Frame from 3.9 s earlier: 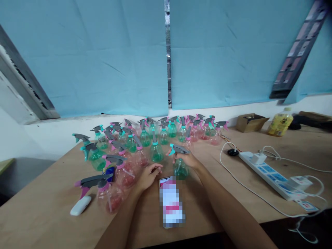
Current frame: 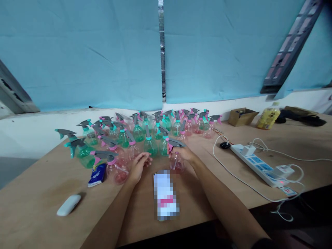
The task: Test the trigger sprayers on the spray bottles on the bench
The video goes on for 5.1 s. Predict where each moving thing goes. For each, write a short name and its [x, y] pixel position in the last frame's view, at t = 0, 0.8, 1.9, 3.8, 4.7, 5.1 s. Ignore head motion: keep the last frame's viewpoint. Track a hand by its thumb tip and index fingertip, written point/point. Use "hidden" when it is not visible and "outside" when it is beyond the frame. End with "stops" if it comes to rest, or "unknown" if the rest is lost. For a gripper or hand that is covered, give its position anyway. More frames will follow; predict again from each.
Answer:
pink spray bottle with grey and pink trigger: [177, 159] [176, 158] [170, 157] [95, 191] stops
pink spray bottle with grey and pink trigger: [117, 169] [117, 169] [117, 169] [117, 169] [131, 162] [154, 161]
left hand: [148, 155]/[151, 155] [149, 163]/[143, 169] [152, 158]/[151, 157] unknown
right hand: [173, 151]/[168, 149] [172, 150]/[165, 145] [167, 152]/[165, 147] [167, 152]/[160, 148] [164, 152]/[156, 151] [164, 149]/[162, 142]

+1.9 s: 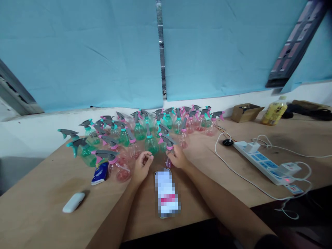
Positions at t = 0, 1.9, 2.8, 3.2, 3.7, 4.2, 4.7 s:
pink spray bottle with grey and pink trigger: [171, 155] [96, 190] stops
pink spray bottle with grey and pink trigger: [119, 167] [119, 167] [131, 161] [154, 159] [174, 154] stops
right hand: [168, 150]/[165, 145] [166, 151]/[159, 146] [164, 151]/[156, 149] [164, 148]/[162, 140] [167, 146]/[164, 138] [169, 149]/[164, 148] [169, 149]/[162, 147]

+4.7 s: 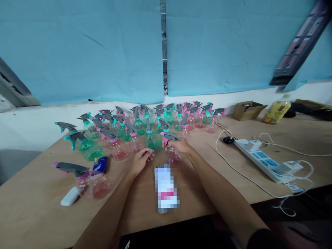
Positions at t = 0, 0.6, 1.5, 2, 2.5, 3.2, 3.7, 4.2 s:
pink spray bottle with grey and pink trigger: [174, 151] [174, 152] [174, 152] [170, 151] [149, 158] [118, 163] [121, 159] [121, 159]
left hand: [152, 151]/[153, 152] [150, 151]/[148, 159] [151, 156]/[143, 162] [147, 153]/[147, 157] [154, 164]/[144, 148] [129, 164]/[107, 154] [112, 136]/[110, 124] [105, 130]/[108, 131]
right hand: [169, 144]/[163, 143] [170, 144]/[162, 142] [168, 144]/[163, 142] [167, 143]/[166, 139] [151, 155]/[149, 148] [153, 155]/[150, 145] [160, 149]/[154, 143] [169, 143]/[161, 140]

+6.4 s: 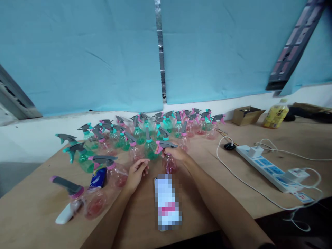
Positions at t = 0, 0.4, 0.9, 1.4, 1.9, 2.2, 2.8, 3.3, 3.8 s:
pink spray bottle with grey and pink trigger: [169, 160] [168, 160] [168, 160] [168, 161] [150, 135] [105, 131] [109, 151] [115, 154] [117, 158]
left hand: [148, 161]/[150, 161] [142, 160]/[144, 159] [142, 162]/[144, 162] [151, 167]/[153, 168] [150, 168]/[153, 169] [150, 168]/[153, 169] [150, 170]/[152, 172] [150, 168]/[151, 173] [150, 167]/[153, 169]
right hand: [166, 152]/[159, 152] [164, 152]/[159, 153] [164, 152]/[159, 152] [163, 152]/[159, 150] [157, 116]/[156, 114] [103, 113]/[107, 117] [104, 149]/[109, 147] [103, 152]/[112, 153] [122, 136]/[128, 133]

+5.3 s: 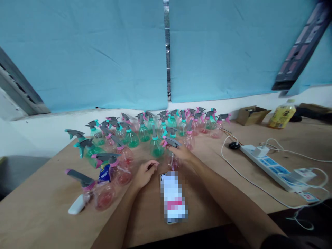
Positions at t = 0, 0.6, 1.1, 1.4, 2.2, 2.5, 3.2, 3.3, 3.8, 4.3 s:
pink spray bottle with grey and pink trigger: [174, 157] [174, 157] [174, 156] [173, 156] [165, 152] [131, 137] [139, 147] stops
left hand: [157, 164]/[159, 165] [158, 165]/[160, 166] [158, 164]/[160, 166] [158, 164]/[160, 166] [157, 165]/[160, 167] [158, 165]/[161, 166] [165, 170]/[167, 172] [166, 172]/[167, 172] [166, 177]/[169, 173] [170, 178]/[168, 172]
right hand: [168, 147]/[163, 144] [170, 149]/[167, 149] [170, 148]/[167, 148] [170, 149]/[168, 149] [160, 139]/[158, 137] [129, 119]/[132, 123] [132, 138]/[135, 135] [132, 138]/[136, 134] [132, 141]/[131, 126] [141, 136]/[139, 122]

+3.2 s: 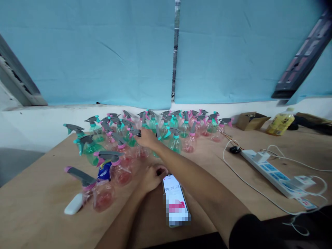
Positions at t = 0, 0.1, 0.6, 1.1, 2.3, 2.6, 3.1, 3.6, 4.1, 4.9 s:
green spray bottle with grey and teal trigger: [159, 138] [159, 138] [159, 138] hidden [159, 145] [161, 150] [174, 158] [178, 158] stops
left hand: [167, 172]/[169, 173] [167, 173]/[169, 173] [168, 178]/[171, 174] [172, 180]/[170, 174] [158, 164]/[164, 168] [158, 162]/[162, 166] [156, 160]/[159, 168] [159, 163]/[160, 167] [160, 166]/[161, 169] [163, 168]/[164, 173]
right hand: [134, 136]/[138, 133] [134, 137]/[138, 132] [135, 140]/[135, 124] [146, 135]/[144, 121] [153, 134]/[157, 121] [153, 138]/[154, 127] [167, 149]/[161, 146] [171, 150]/[164, 147] [171, 150]/[164, 149] [170, 149]/[163, 146]

